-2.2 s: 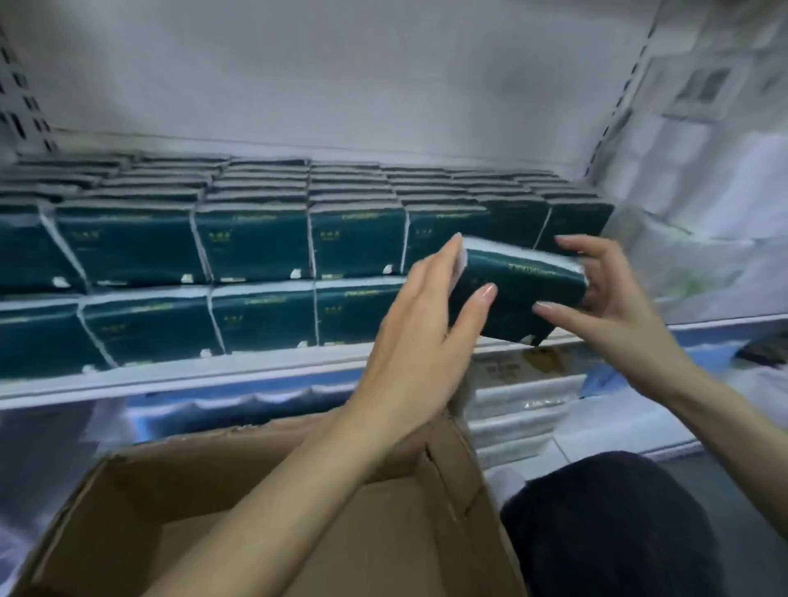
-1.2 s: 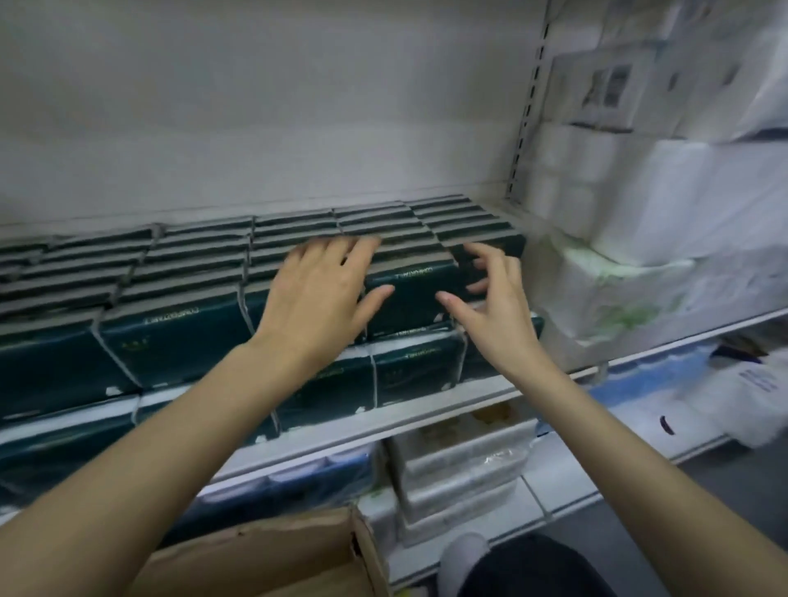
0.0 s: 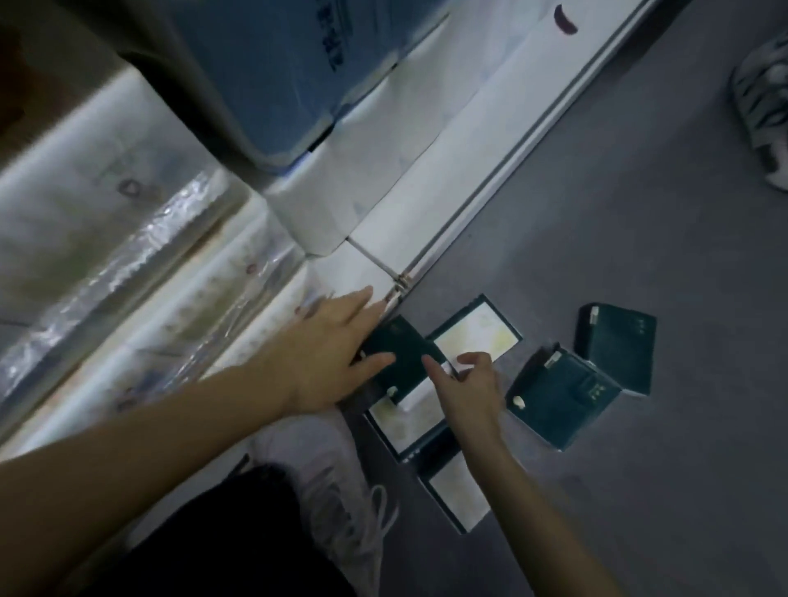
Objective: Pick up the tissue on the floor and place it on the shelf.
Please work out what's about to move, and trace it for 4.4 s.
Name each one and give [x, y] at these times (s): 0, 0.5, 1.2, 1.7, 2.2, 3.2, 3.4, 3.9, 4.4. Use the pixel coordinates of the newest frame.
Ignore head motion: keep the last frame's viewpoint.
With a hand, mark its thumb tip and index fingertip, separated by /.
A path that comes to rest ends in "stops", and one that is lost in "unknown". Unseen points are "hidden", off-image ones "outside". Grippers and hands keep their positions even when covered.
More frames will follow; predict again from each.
dark green tissue pack: [400, 354] [417, 366] [462, 318] hidden hidden hidden hidden hidden hidden
left hand: [400, 351]/[386, 290] [404, 350]/[387, 283] [384, 335]/[373, 308] unknown
right hand: [425, 353]/[458, 359] [433, 363]/[446, 382] [415, 429]/[417, 350] unknown

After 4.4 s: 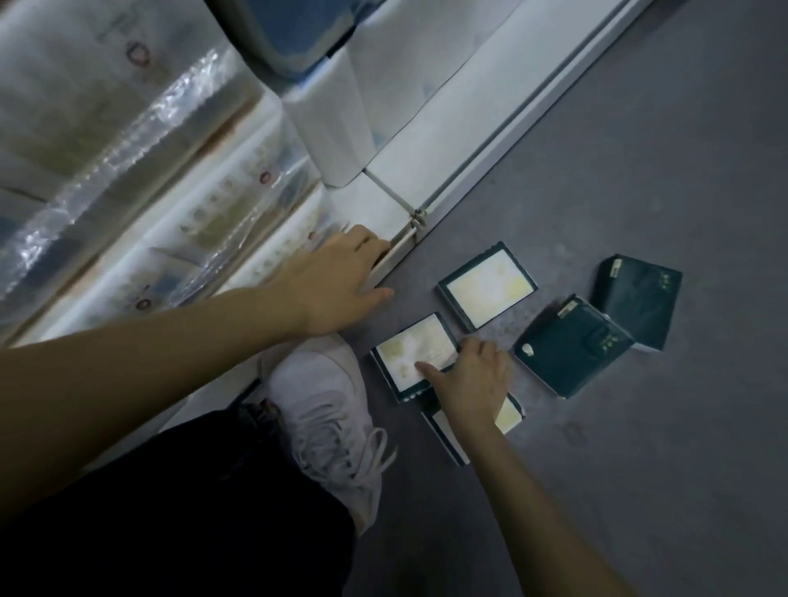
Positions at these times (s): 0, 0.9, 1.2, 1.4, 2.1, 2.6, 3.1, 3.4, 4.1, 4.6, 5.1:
dark green tissue pack: [415, 356] [387, 378] [392, 385] [395, 388] [419, 359] hidden hidden hidden hidden hidden hidden
left hand: [395, 289]/[390, 244] [392, 301]/[387, 248] [393, 300]/[387, 247] [393, 299]/[387, 246] [394, 267]/[368, 272] unknown
right hand: [421, 355]/[465, 340] [386, 363]/[408, 361] [403, 374]/[412, 350] [407, 374]/[421, 360] [471, 342]/[471, 356] unknown

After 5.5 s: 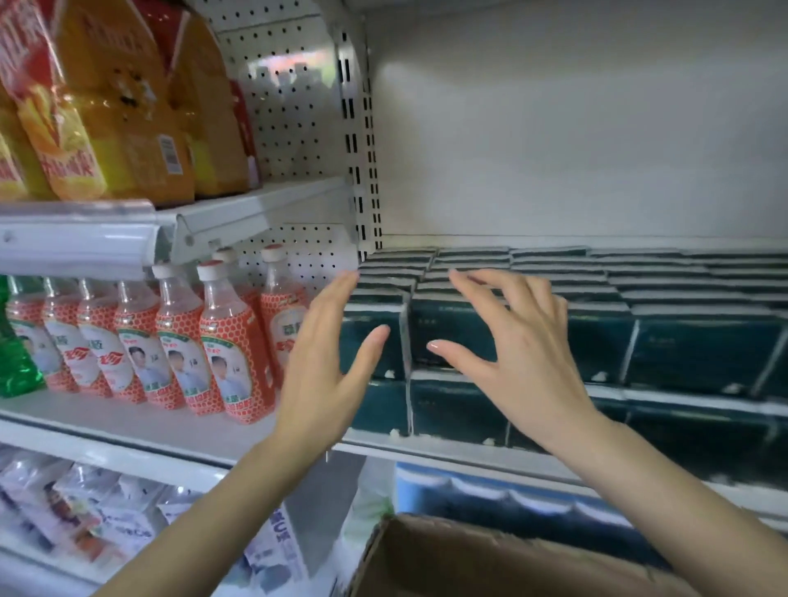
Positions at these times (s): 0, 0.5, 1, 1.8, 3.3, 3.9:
dark green tissue pack: outside outside outside outside outside [614, 375]
left hand: [384, 323]/[356, 267] outside outside outside outside [524, 370]/[503, 325]
right hand: [429, 338]/[453, 271] outside outside outside outside [624, 394]/[655, 356]

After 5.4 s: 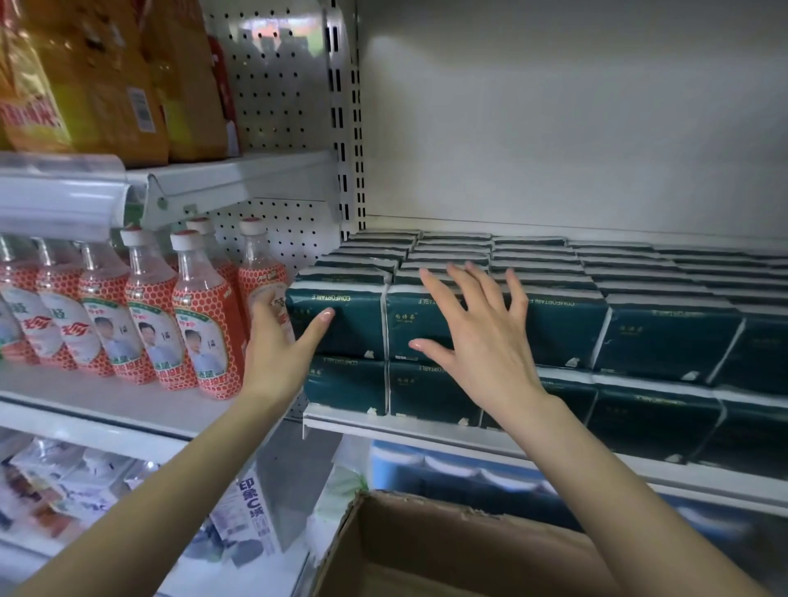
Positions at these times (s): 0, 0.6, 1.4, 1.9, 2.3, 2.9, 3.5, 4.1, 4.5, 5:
dark green tissue pack: outside outside outside outside outside outside outside [653, 357] [559, 340] [567, 343]
left hand: [330, 310]/[282, 284] [607, 366]/[548, 278] outside outside outside outside outside [560, 326]/[538, 284] [506, 340]/[488, 276] [524, 324]/[503, 266]
right hand: [415, 340]/[432, 271] [602, 361]/[631, 275] outside outside outside outside outside [663, 368]/[683, 320] [573, 339]/[593, 294] [587, 345]/[625, 277]

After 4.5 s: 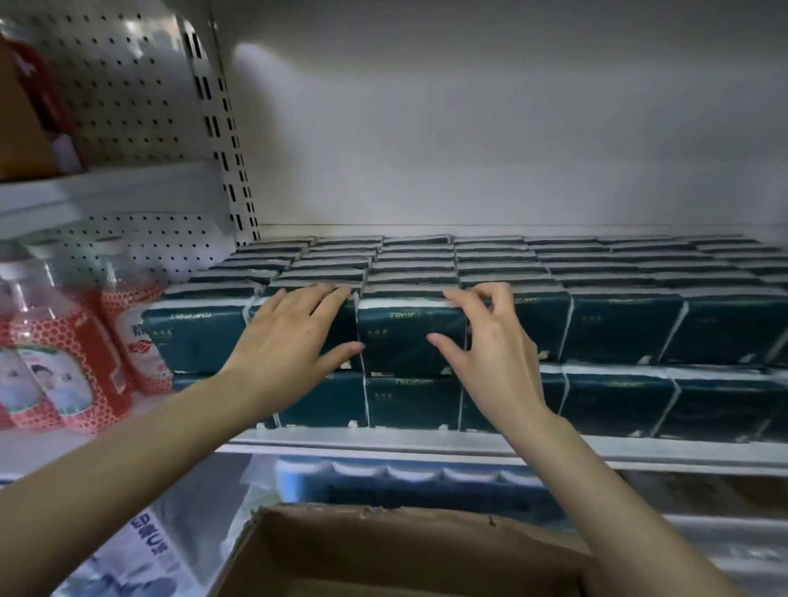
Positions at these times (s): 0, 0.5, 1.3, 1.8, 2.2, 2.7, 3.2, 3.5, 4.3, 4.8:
dark green tissue pack: outside outside outside outside outside outside outside outside outside [544, 342]
left hand: [365, 340]/[351, 279] [378, 324]/[362, 270] outside outside outside outside outside outside [640, 342]/[591, 295] [454, 348]/[435, 285]
right hand: [431, 333]/[446, 289] [437, 338]/[467, 272] outside outside outside outside outside outside [750, 389]/[774, 352] [542, 334]/[569, 289]

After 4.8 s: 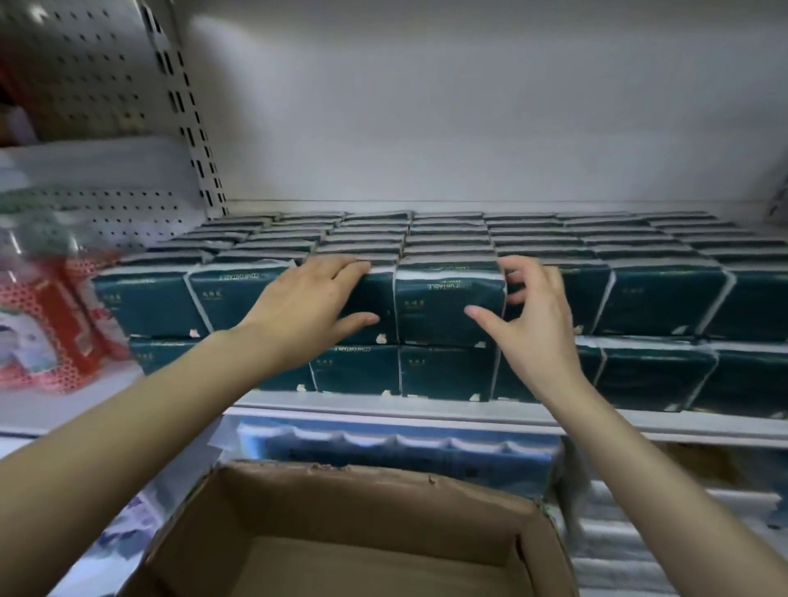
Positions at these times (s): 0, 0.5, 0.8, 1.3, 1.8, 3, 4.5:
dark green tissue pack: outside outside outside outside outside outside [560, 306]
left hand: [380, 312]/[369, 254] [418, 298]/[400, 237] [591, 301]/[565, 261] outside outside outside [540, 298]/[532, 242]
right hand: [469, 301]/[497, 258] [475, 318]/[509, 263] [613, 329]/[663, 272] outside outside outside [577, 312]/[608, 259]

